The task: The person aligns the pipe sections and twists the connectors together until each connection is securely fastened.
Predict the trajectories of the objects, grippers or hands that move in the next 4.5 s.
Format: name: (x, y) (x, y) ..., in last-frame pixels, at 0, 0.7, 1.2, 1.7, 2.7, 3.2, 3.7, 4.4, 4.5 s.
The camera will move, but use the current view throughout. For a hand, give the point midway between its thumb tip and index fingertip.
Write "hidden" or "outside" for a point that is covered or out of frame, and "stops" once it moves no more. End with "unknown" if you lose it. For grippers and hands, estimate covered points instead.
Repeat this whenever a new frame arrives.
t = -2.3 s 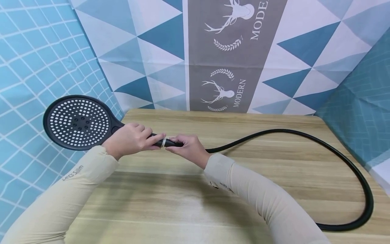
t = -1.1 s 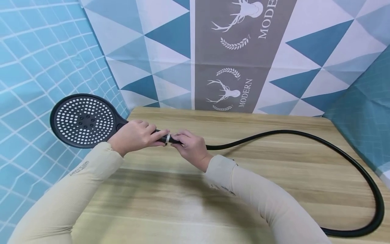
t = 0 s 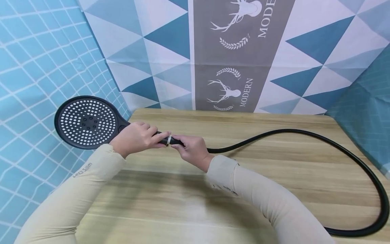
black handheld shower head: (104, 126) (102, 125) (102, 126) (102, 125) (98, 126) (99, 126) (99, 124) (94, 122) (94, 122)
black flexible shower hose: (338, 147) (335, 145) (335, 147) (333, 144) (333, 145) (334, 143) (334, 142) (330, 142) (330, 142)

